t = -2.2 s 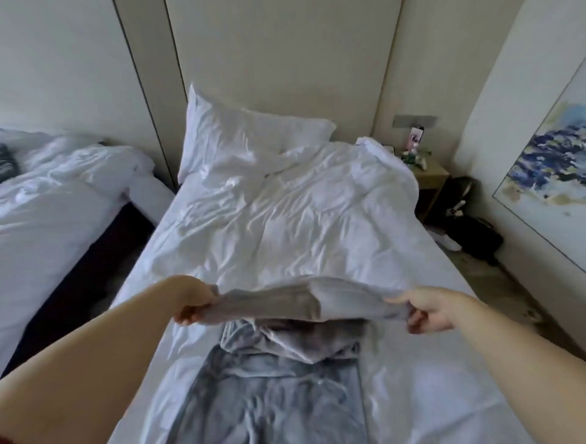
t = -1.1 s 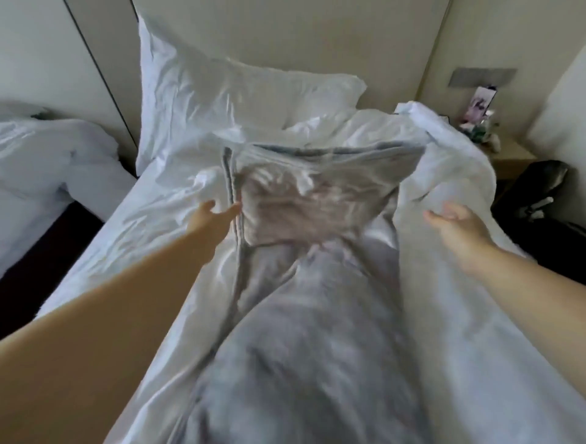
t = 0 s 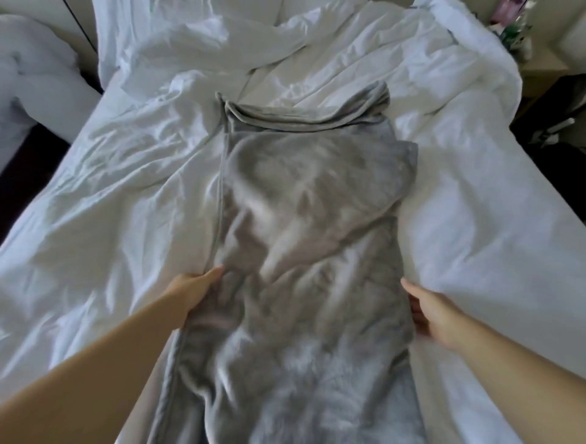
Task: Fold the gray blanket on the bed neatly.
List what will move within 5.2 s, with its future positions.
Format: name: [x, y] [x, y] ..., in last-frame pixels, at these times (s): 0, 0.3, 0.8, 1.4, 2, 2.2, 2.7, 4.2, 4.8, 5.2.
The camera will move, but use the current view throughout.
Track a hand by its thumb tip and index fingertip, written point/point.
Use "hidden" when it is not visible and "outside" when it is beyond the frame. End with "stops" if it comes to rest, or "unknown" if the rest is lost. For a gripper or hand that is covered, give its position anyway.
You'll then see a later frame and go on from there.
gray fleece blanket: [307, 279] [306, 323] [321, 391] outside hidden hidden hidden hidden hidden outside
left hand: [228, 266]/[220, 288] [216, 356]/[202, 382] [156, 397]/[153, 382] outside unknown
right hand: [395, 279]/[389, 296] [385, 401]/[377, 411] [472, 387]/[466, 417] outside unknown

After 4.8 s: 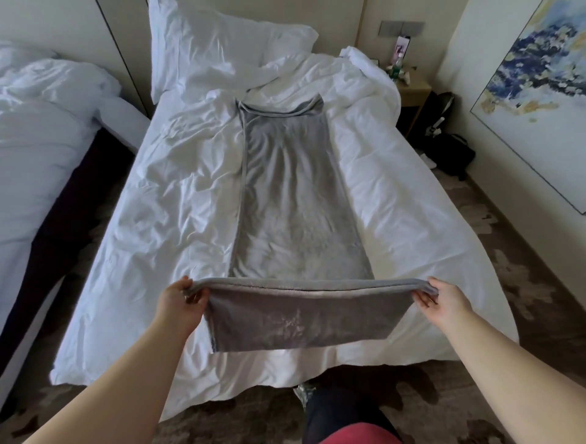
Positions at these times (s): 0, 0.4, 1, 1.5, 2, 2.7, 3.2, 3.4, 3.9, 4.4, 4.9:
gray fleece blanket: [298, 233] [296, 212] [297, 215] [298, 232] [299, 233] [299, 293] [296, 328] [294, 317] [297, 252] [296, 220] [291, 237]
left hand: [193, 283]/[191, 274] [220, 245]/[220, 241] [229, 254]/[228, 251] [230, 330]/[226, 344] [228, 317]/[226, 324] [167, 400]/[172, 400] [153, 438]/[161, 431] [161, 406]/[169, 403] [194, 292]/[196, 298] [222, 243]/[225, 249] [268, 258]/[252, 251]
right hand: [426, 279]/[422, 279] [380, 244]/[380, 243] [367, 246]/[372, 258] [377, 329]/[376, 341] [380, 312]/[376, 315] [455, 405]/[456, 402] [472, 423]/[469, 416] [465, 410]/[460, 403] [431, 300]/[424, 293] [380, 235]/[375, 237] [309, 253]/[315, 240]

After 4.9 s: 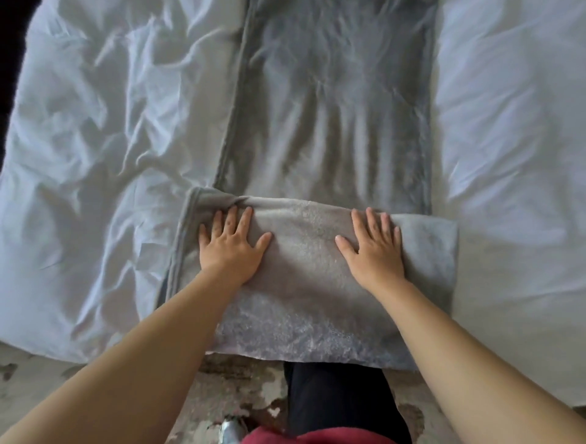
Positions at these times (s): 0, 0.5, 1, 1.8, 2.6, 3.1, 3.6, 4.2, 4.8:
gray fleece blanket: [316, 197] [327, 182] [326, 184] [314, 342] outside [301, 355] [314, 215] [313, 207] [309, 228]
left hand: [267, 231]/[245, 205] [195, 285]/[166, 276] [196, 311]/[207, 322] outside/[113, 410] outside [83, 357]/[70, 367] [234, 260]/[227, 237] [260, 256]/[237, 223] [186, 326]/[142, 331]
right hand: [340, 236]/[356, 209] [441, 296]/[449, 302] [415, 341]/[398, 336] outside outside [555, 441]/[538, 413] [397, 258]/[425, 258] [365, 262]/[379, 233] [403, 377]/[387, 382]

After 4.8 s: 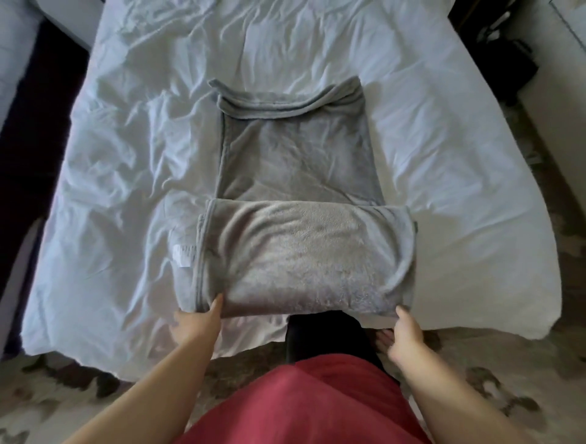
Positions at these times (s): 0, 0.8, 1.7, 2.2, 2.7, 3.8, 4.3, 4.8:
gray fleece blanket: [300, 206] [302, 197] [280, 400] [308, 73] hidden [294, 345] [298, 262] outside
left hand: [220, 294]/[182, 311] [194, 222]/[201, 233] outside outside unknown
right hand: [393, 305]/[386, 321] [442, 223]/[431, 216] [441, 431]/[430, 415] outside unknown

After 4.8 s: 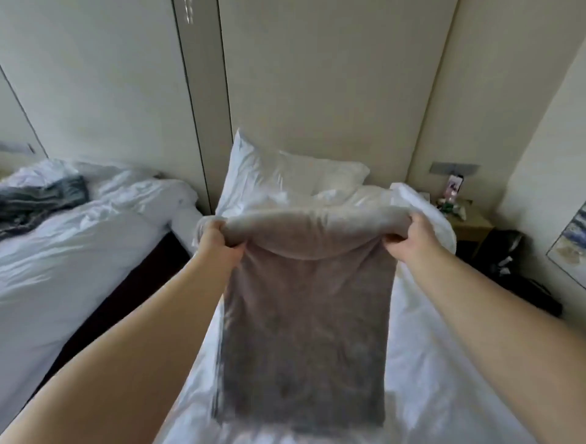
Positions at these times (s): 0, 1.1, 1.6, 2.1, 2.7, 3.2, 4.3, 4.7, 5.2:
gray fleece blanket: [307, 302] [282, 349] [258, 436] [280, 370] [286, 373] [287, 367] [282, 386] [281, 391] [280, 398]
left hand: [233, 224]/[232, 226] [202, 371]/[204, 361] outside [230, 396]/[228, 395] [250, 379]/[246, 375] [252, 315]/[237, 306] [211, 361]/[209, 356] [187, 393]/[185, 387] [195, 386]/[193, 369]
right hand: [398, 212]/[397, 212] [384, 396]/[379, 380] outside [338, 409]/[341, 416] [320, 401]/[329, 384] [347, 320]/[354, 323] [364, 382]/[367, 378] [377, 439]/[382, 433] outside

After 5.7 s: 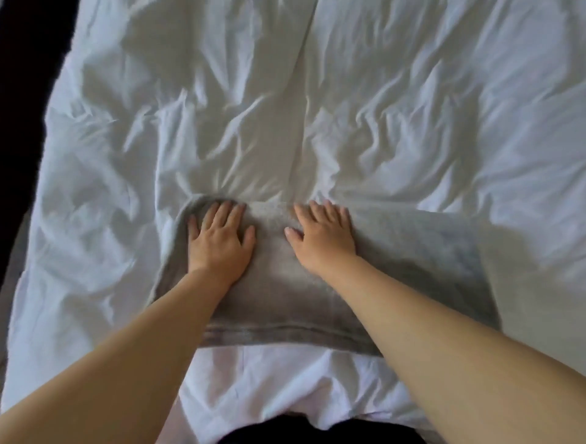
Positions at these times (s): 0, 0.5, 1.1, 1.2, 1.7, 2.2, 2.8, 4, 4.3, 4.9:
gray fleece blanket: [325, 279] [334, 282] [331, 285] [329, 283] [338, 286] [245, 285] [244, 275] [377, 268] [375, 274] [351, 263]
left hand: [251, 225]/[242, 202] [248, 235]/[222, 209] [357, 296]/[360, 263] [350, 297]/[354, 266] [348, 299]/[348, 273] [156, 252]/[202, 262] [194, 275]/[201, 271] [394, 292]/[388, 260] [372, 258]/[348, 223] [335, 246]/[316, 215]
right hand: [289, 225]/[298, 200] [393, 250]/[405, 223] [458, 270]/[451, 272] [456, 268]/[443, 272] [461, 272]/[440, 279] [188, 267]/[203, 254] [292, 223]/[306, 207] [414, 294]/[394, 303] [410, 263]/[416, 212] [356, 231]/[350, 200]

